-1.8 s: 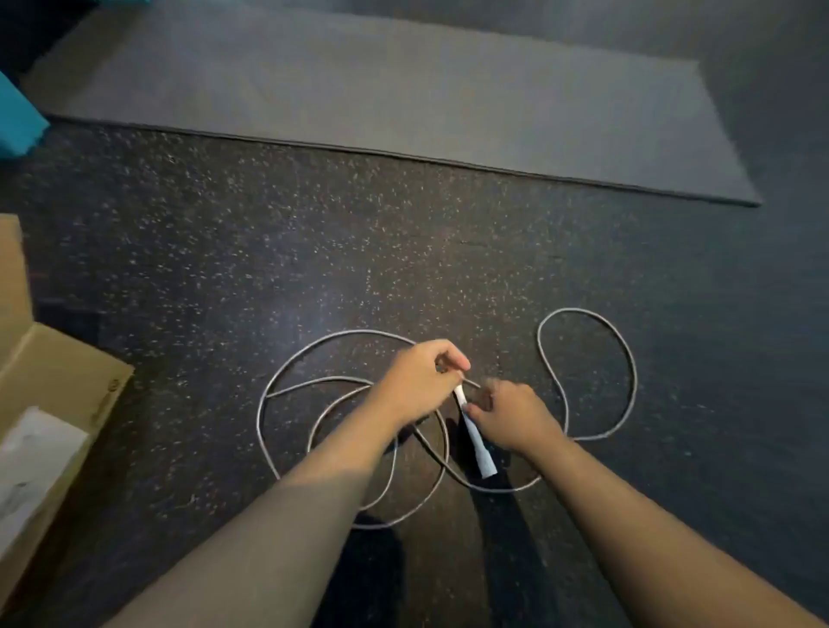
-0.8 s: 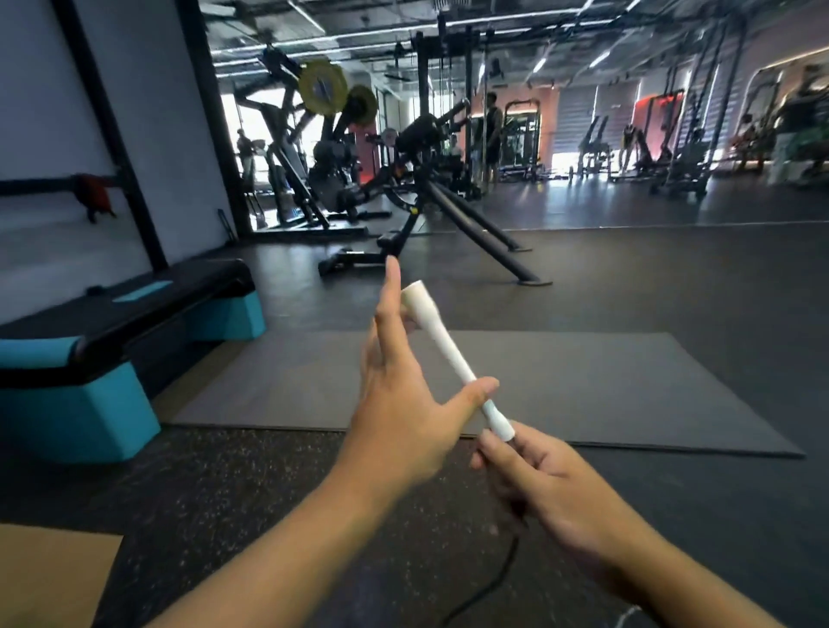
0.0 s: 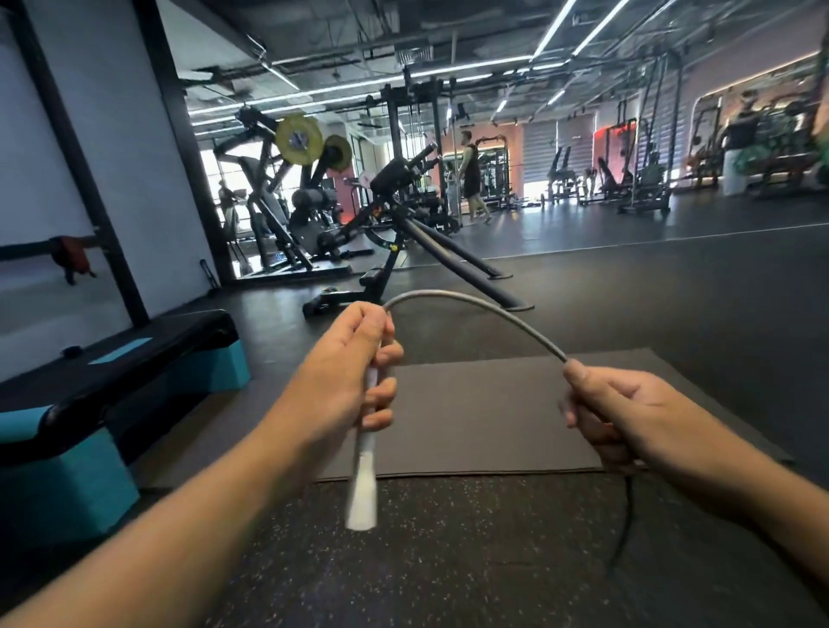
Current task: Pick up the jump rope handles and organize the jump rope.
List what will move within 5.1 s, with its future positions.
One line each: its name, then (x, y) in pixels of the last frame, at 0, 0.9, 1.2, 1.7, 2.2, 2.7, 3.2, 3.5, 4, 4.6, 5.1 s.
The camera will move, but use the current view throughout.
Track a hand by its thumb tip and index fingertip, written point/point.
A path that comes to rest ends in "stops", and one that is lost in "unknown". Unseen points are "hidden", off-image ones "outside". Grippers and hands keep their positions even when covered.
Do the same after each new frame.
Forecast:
gray jump rope with white handle: (389, 324) (491, 358) (472, 428) (457, 437) (463, 307) (435, 265) (522, 301) (513, 304) (466, 328) (481, 348) (500, 420)
left hand: (380, 306)/(389, 334) (526, 362)/(504, 361) (533, 342)/(502, 377) (500, 346)/(465, 372) (391, 259)/(400, 282) (357, 271)/(392, 283) (453, 326)/(496, 338) (431, 343)/(485, 363) (441, 335)/(528, 367) (494, 353)/(489, 364) (604, 338)/(540, 367)
right hand: (561, 364)/(574, 426) (478, 388)/(478, 389) (481, 385)/(484, 394) (533, 376)/(564, 400) (585, 378)/(654, 414) (584, 306)/(542, 329) (550, 295)/(506, 344) (552, 305)/(492, 341) (508, 331)/(487, 364) (523, 350)/(520, 390) (527, 371)/(536, 387)

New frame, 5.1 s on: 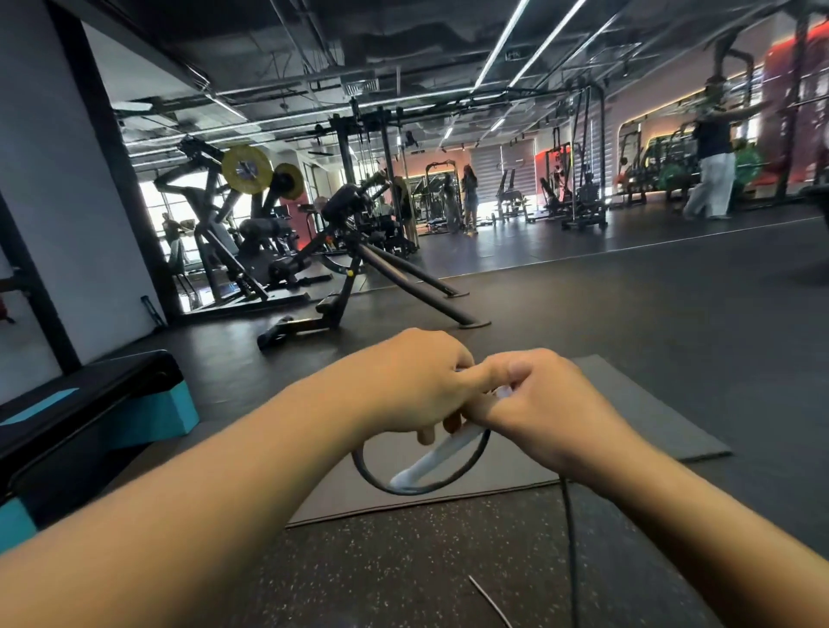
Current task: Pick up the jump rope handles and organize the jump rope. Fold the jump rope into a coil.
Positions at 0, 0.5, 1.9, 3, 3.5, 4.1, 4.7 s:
gray jump rope with white handle: (434, 456) (439, 457) (383, 285) (470, 331) (476, 431) (383, 395) (446, 245)
left hand: (526, 363)/(473, 395) (514, 378)/(459, 411) (275, 258)/(311, 294) (442, 388)/(426, 365) (571, 301)/(512, 342) (472, 273)/(393, 319) (313, 193)/(352, 234)
right hand: (458, 402)/(468, 417) (451, 407)/(482, 349) (492, 373)/(474, 355) (522, 262)/(531, 315) (485, 346)/(497, 380) (581, 338)/(611, 371) (486, 412)/(470, 346)

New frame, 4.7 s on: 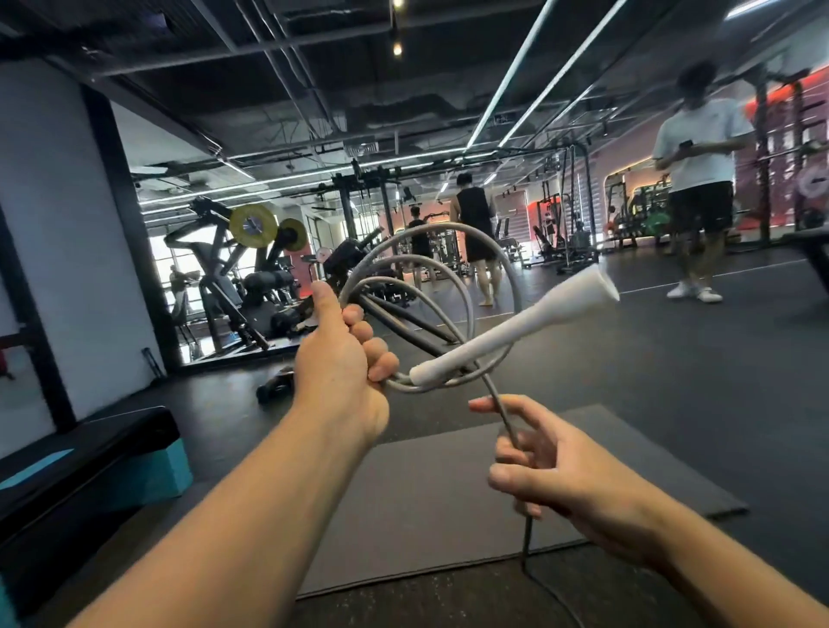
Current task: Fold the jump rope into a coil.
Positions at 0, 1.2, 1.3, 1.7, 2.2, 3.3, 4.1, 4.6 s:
gray jump rope with white handle: (440, 324) (484, 502) (489, 504) (495, 488) (350, 469) (410, 349) (442, 449) (447, 454)
left hand: (319, 278)/(353, 315) (482, 436)/(496, 422) (482, 455)/(487, 444) (491, 429)/(453, 459) (378, 405)/(350, 421) (412, 367)/(319, 362) (405, 355)/(400, 353) (443, 391)/(429, 389)
right hand: (484, 488)/(467, 418) (482, 455)/(517, 470) (485, 459)/(508, 467) (502, 438)/(533, 454) (543, 365)/(606, 384) (433, 331)/(435, 368) (429, 397)/(449, 405) (432, 408)/(463, 405)

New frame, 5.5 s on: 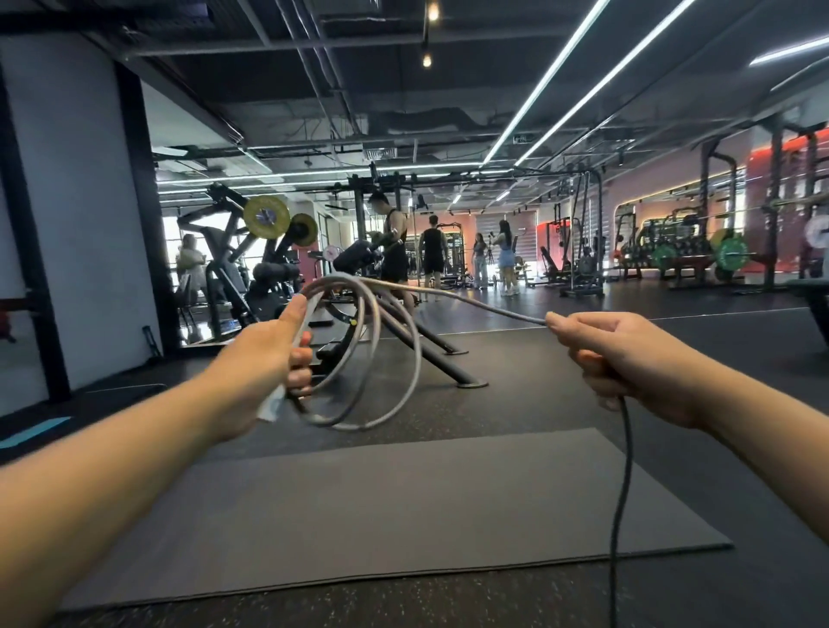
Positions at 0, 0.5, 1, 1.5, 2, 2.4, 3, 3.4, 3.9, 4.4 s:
gray jump rope with white handle: (356, 350) (420, 280) (430, 313) (436, 432) (456, 470) (447, 456) (394, 468) (373, 429) (419, 309) (431, 298)
left hand: (307, 294)/(317, 336) (405, 308)/(409, 312) (450, 333)/(459, 356) (457, 359)/(524, 292) (454, 393)/(430, 387) (442, 373)/(457, 356) (433, 405)/(413, 396) (376, 367)/(362, 392) (404, 334)/(417, 321) (455, 335)/(480, 324)
right hand: (538, 325)/(567, 352) (453, 354)/(411, 370) (463, 322)/(446, 353) (447, 358)/(463, 385) (460, 408)/(472, 404) (445, 401)/(473, 402) (473, 387)/(524, 403) (509, 330)/(548, 352) (472, 371)/(437, 337) (438, 325)/(436, 328)

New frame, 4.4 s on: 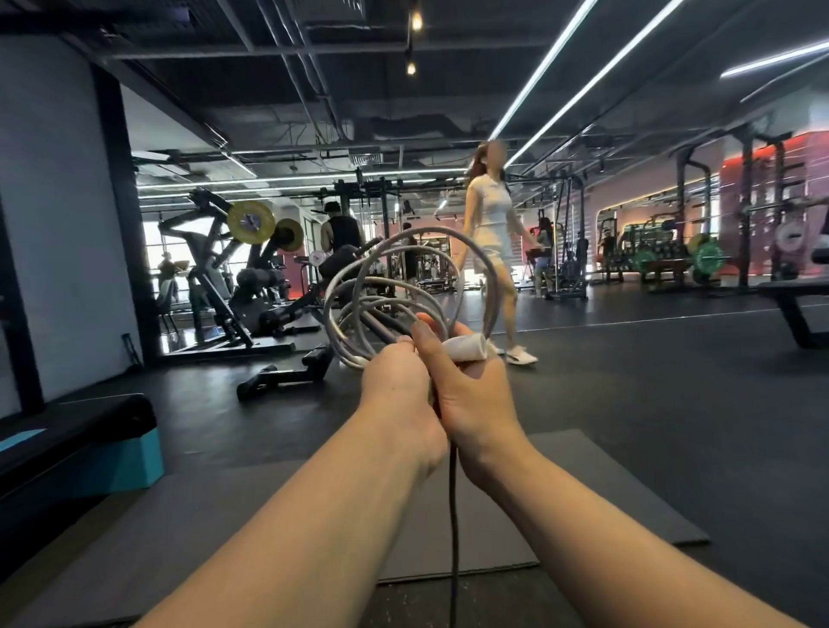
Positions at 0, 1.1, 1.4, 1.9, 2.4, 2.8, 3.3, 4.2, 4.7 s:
gray jump rope with white handle: (408, 304) (395, 445) (391, 426) (363, 470) (280, 445) (375, 341) (359, 301) (389, 441) (407, 447)
left hand: (432, 341)/(456, 329) (395, 365)/(382, 346) (367, 344)/(377, 322) (397, 400)/(383, 393) (306, 386)/(287, 401) (348, 336)/(351, 344) (372, 341)/(378, 334) (393, 361)/(452, 276) (387, 371)/(402, 344)
right hand: (415, 331)/(413, 334) (399, 384)/(408, 377) (395, 379)/(425, 380) (388, 403)/(424, 413) (436, 333)/(494, 353) (432, 327)/(414, 366) (370, 365)/(362, 360) (395, 363)/(400, 376) (405, 387)/(413, 390)

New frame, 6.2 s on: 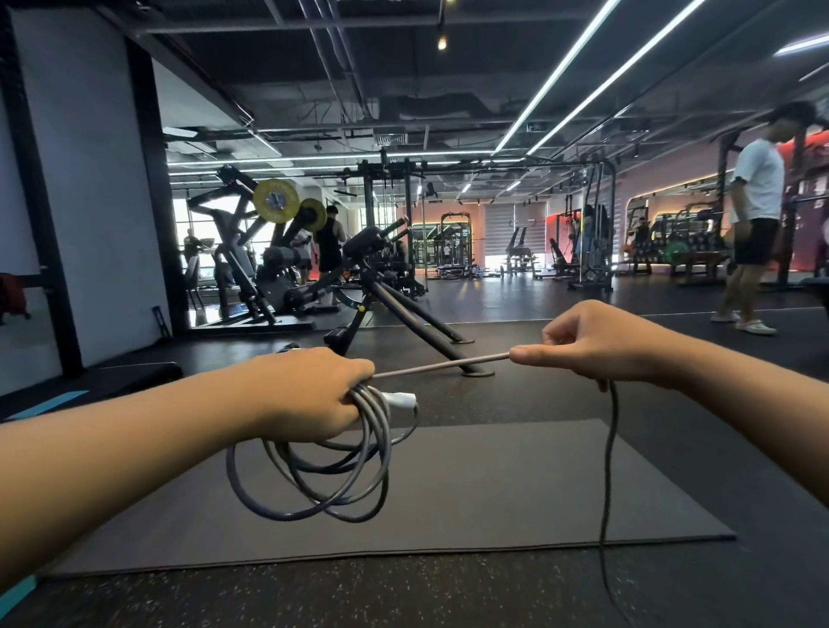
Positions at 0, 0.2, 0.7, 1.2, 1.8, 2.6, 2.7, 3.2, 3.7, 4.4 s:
gray jump rope with white handle: (324, 451) (367, 425) (411, 273) (423, 279) (421, 414) (427, 408) (434, 412) (363, 461) (394, 309) (405, 263)
left hand: (366, 399)/(347, 401) (370, 367)/(371, 380) (382, 295)/(430, 297) (435, 313)/(457, 318) (429, 352)/(490, 255) (434, 371)/(443, 356) (446, 388)/(455, 361) (417, 420)/(385, 422) (357, 275)/(377, 299) (381, 292)/(433, 306)
right hand: (510, 355)/(571, 368) (504, 322)/(539, 351) (449, 348)/(418, 315) (427, 311)/(422, 330) (430, 364)/(427, 351) (455, 371)/(476, 376) (453, 369)/(478, 370) (458, 395)/(511, 394) (462, 314)/(450, 345) (399, 311)/(395, 318)

